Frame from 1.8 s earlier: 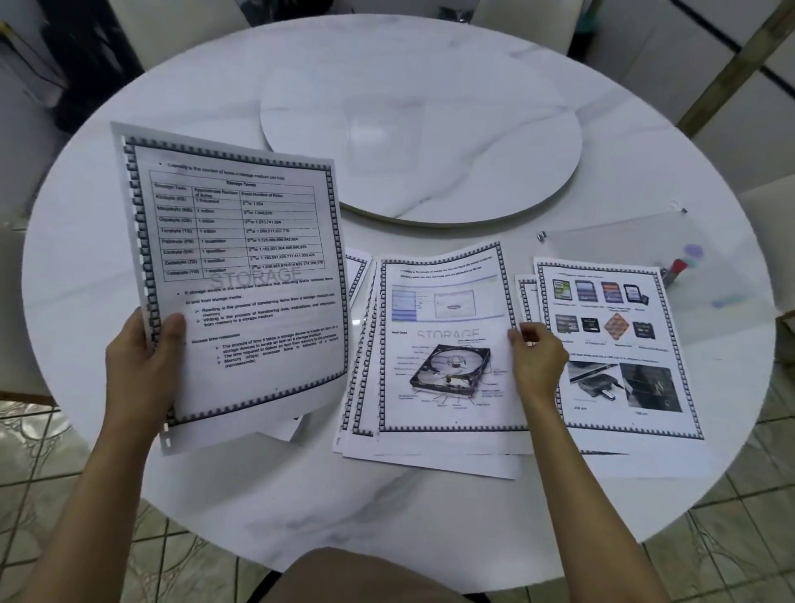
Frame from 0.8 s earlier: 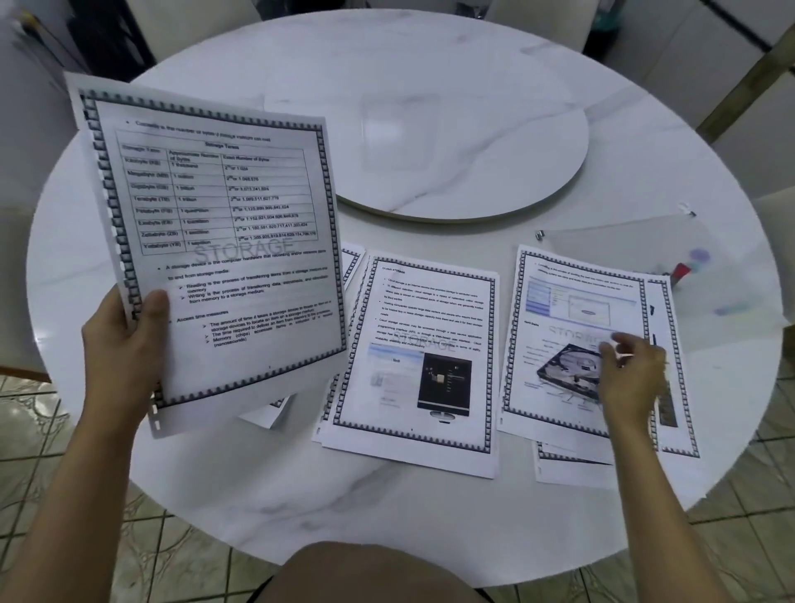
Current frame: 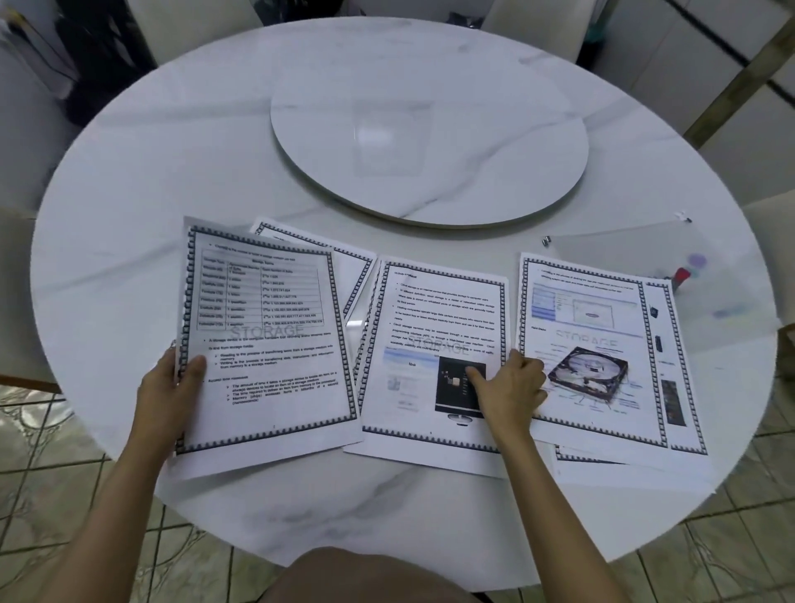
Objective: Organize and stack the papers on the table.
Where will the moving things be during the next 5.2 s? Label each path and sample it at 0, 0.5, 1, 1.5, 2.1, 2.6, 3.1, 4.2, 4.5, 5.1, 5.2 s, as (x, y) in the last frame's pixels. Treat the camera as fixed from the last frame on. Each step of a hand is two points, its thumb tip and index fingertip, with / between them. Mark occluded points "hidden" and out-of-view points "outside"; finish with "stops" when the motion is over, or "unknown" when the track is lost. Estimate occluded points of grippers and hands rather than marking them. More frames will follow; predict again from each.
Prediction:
bundle of printed storage notes: (265, 346) (268, 352) (270, 352) (273, 354) (278, 362) stops
sheet with monitor picture: (437, 363) (424, 356) (505, 348) (479, 334) (615, 353) (617, 368) (696, 411) stops
sheet with numbered text: hidden hidden hidden (396, 352) (454, 351) (454, 351) (445, 351) (541, 296) (611, 331) (610, 354) (610, 354)
left hand: (199, 356)/(201, 344) (202, 361)/(208, 352) (206, 360)/(210, 354) (211, 362)/(215, 359) (212, 374)/(214, 370) stops
right hand: (471, 366)/(516, 352) (497, 340)/(496, 336) (575, 324)/(582, 325) (550, 317)/(545, 319) (698, 335)/(698, 336) (677, 359)/(692, 351) (496, 349)/(529, 346) (613, 302)/(602, 311) (679, 338)/(675, 358) (597, 329)/(610, 320) (536, 324)/(546, 319)

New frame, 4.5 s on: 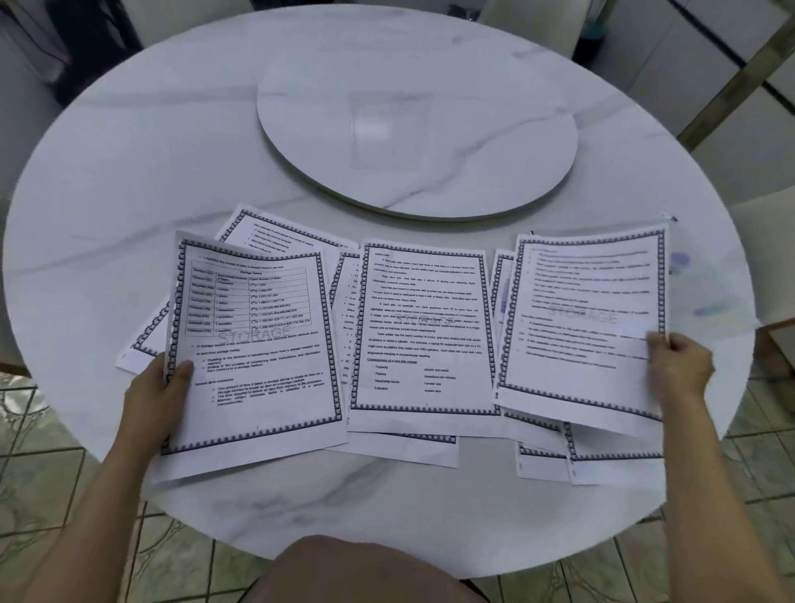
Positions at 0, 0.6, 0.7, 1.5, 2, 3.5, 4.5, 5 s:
bundle of printed storage notes: (252, 352) (251, 349) (251, 350) (224, 330) (216, 313) (297, 321) (319, 333) (250, 316)
sheet with numbered text: (586, 326) (582, 350) stops
sheet with paragraphs and short list: (422, 338) (422, 338) (422, 338) (415, 330) (425, 286) (310, 356) (336, 359) (443, 339)
left hand: (187, 361)/(187, 357) (186, 362)/(188, 358) (186, 361)/(187, 358) (151, 346)/(160, 337) (143, 330)/(152, 318) (237, 322)/(239, 305) (243, 319)/(253, 322) (193, 298)/(219, 299)
right hand: (654, 335)/(649, 355) (574, 324)/(587, 316) (513, 318)/(524, 313) (481, 315)/(485, 321) (512, 277)/(504, 280) (376, 324)/(393, 319) (402, 323)/(403, 320) (513, 316)/(515, 312)

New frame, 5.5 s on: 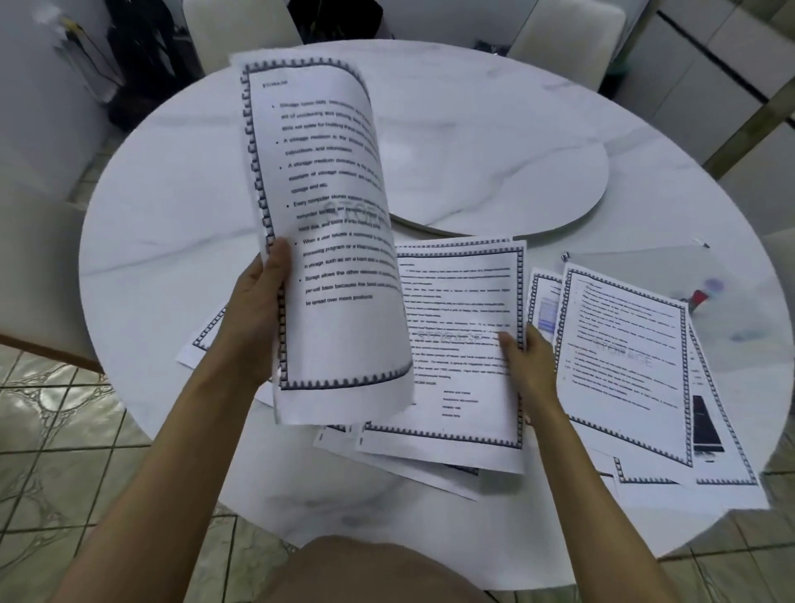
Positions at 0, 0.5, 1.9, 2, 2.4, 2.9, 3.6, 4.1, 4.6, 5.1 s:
bundle of printed storage notes: (329, 236) (399, 297) (374, 267) (388, 294) (396, 346) (397, 319) (417, 317) (425, 328) (433, 334) (412, 314)
sheet with paragraphs and short list: (457, 354) (498, 335) hidden hidden hidden hidden hidden hidden hidden hidden
left hand: (281, 238)/(320, 239) (319, 302)/(328, 296) (327, 306)/(327, 292) (337, 323)/(336, 307) (340, 363)/(340, 348) (344, 348)/(341, 332) (373, 349)/(368, 334) (383, 360)/(376, 344) (391, 363)/(382, 348) (370, 355)/(362, 337)
right hand: (503, 328)/(500, 325) (486, 303)/(484, 296) (456, 310)/(452, 326) (470, 325)/(467, 337) (626, 374)/(633, 371) (628, 408)/(688, 420) (632, 411)/(694, 424) (635, 409)/(703, 424) (636, 405)/(695, 404) (684, 375)/(672, 382)

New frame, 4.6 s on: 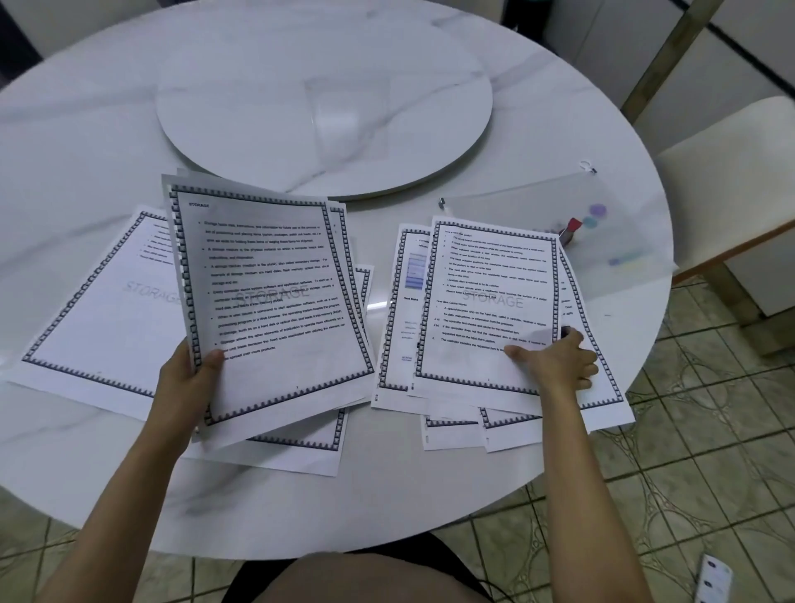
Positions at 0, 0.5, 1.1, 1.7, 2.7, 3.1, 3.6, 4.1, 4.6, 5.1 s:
bundle of printed storage notes: (273, 308) (239, 291) (93, 236) (113, 245) (248, 225) (282, 247) (326, 246) (290, 255) (181, 251) (138, 259)
sheet with monitor picture: (596, 392) (596, 392) (596, 392) (596, 392) (596, 392) (525, 352) (574, 345) (576, 340) (449, 309) (330, 331)
sheet with numbered text: (488, 313) (462, 304) (329, 312) (339, 399) stops
left hand: (217, 347)/(216, 332) (184, 343)/(184, 325) (60, 316)/(56, 305) (63, 311)/(74, 313) (201, 289)/(213, 301) (251, 306)/(246, 287) (299, 305)/(292, 290) (265, 316)/(258, 296) (145, 322)/(150, 303) (96, 332)/(101, 317)
right hand: (504, 345)/(565, 335) (536, 309)/(526, 318) (374, 323)/(366, 333) (521, 350)/(524, 339) (408, 358)/(419, 326) (554, 334)/(600, 321) (582, 330)/(606, 321) (602, 307)/(596, 304) (512, 263)/(504, 263) (385, 289)/(385, 285)

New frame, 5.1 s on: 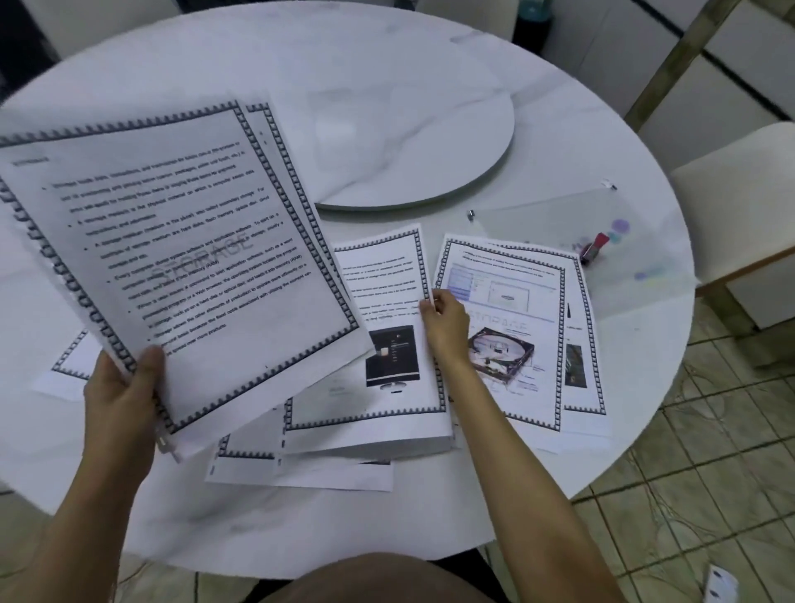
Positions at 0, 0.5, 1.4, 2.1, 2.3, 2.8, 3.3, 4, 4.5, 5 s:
bundle of printed storage notes: (193, 267) (221, 256) (213, 263) (187, 252) (171, 250) (246, 253) (300, 246) (271, 246) (215, 258) (201, 269)
sheet with hard drive picture: (507, 338) (504, 341) (535, 303) (367, 332) (372, 372) stops
sheet with monitor picture: (375, 342) (424, 407) (424, 407) (424, 407) (424, 407) (424, 407) (424, 407) (424, 407) hidden hidden
sheet with memory card pictures: (581, 354) (581, 354) (581, 354) (581, 354) (581, 354) (534, 323) (551, 318) (501, 260) (389, 332) (367, 355)
sheet half filled with text: hidden hidden (451, 264) (451, 264) (451, 264) (451, 264) (451, 264) (451, 264) (451, 264) (471, 315)
left hand: (150, 342)/(155, 326) (185, 321)/(188, 306) (179, 332)/(178, 309) (139, 329)/(143, 311) (94, 364)/(127, 374) (207, 322)/(211, 310) (260, 314)/(272, 299) (231, 322)/(239, 316) (179, 340)/(185, 367) (125, 378)/(148, 391)
right hand: (425, 299)/(423, 295) (525, 324)/(565, 323) (610, 264)/(602, 269) (423, 286)/(417, 288) (421, 290)/(428, 279) (562, 319)/(607, 324) (602, 298)/(599, 298) (557, 250)/(553, 249) (426, 287)/(424, 285) (506, 302)/(533, 293)

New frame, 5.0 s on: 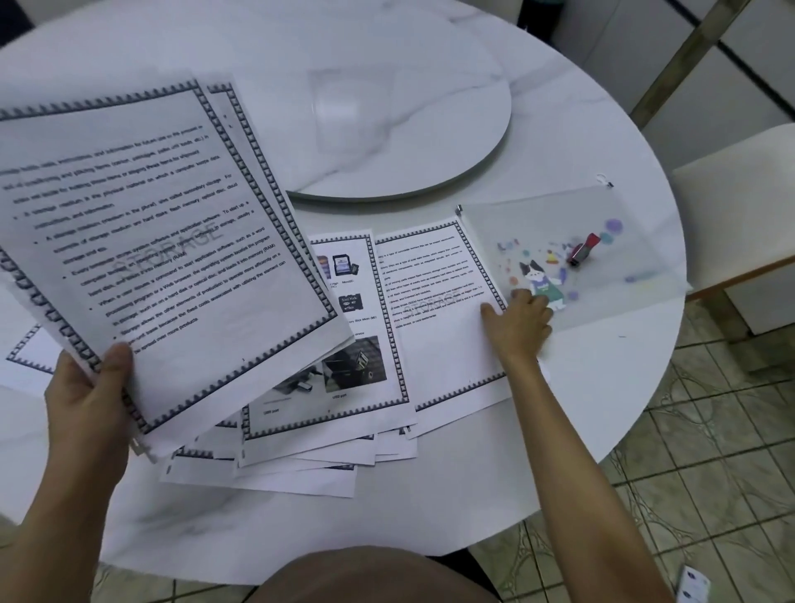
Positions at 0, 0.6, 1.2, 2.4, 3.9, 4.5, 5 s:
bundle of printed storage notes: (164, 259) (137, 274) (138, 281) (141, 280) (42, 302) (17, 288) (20, 283)
sheet with memory card pictures: (342, 354) (342, 354) (342, 354) (342, 354) (297, 360) (420, 269) (509, 277)
sheet half filled with text: (441, 321) (434, 327) (434, 344) (515, 263) (370, 320) stops
left hand: (71, 374)/(107, 384) (96, 353)/(97, 345) (93, 356)/(104, 341) (102, 358)/(108, 334) (7, 376)/(6, 366) outside outside
right hand: (486, 304)/(516, 296) (478, 329)/(531, 324) (491, 367)/(553, 369) (611, 286)/(600, 292) (350, 371)/(390, 353) (507, 284)/(502, 298) (566, 296)/(579, 302)

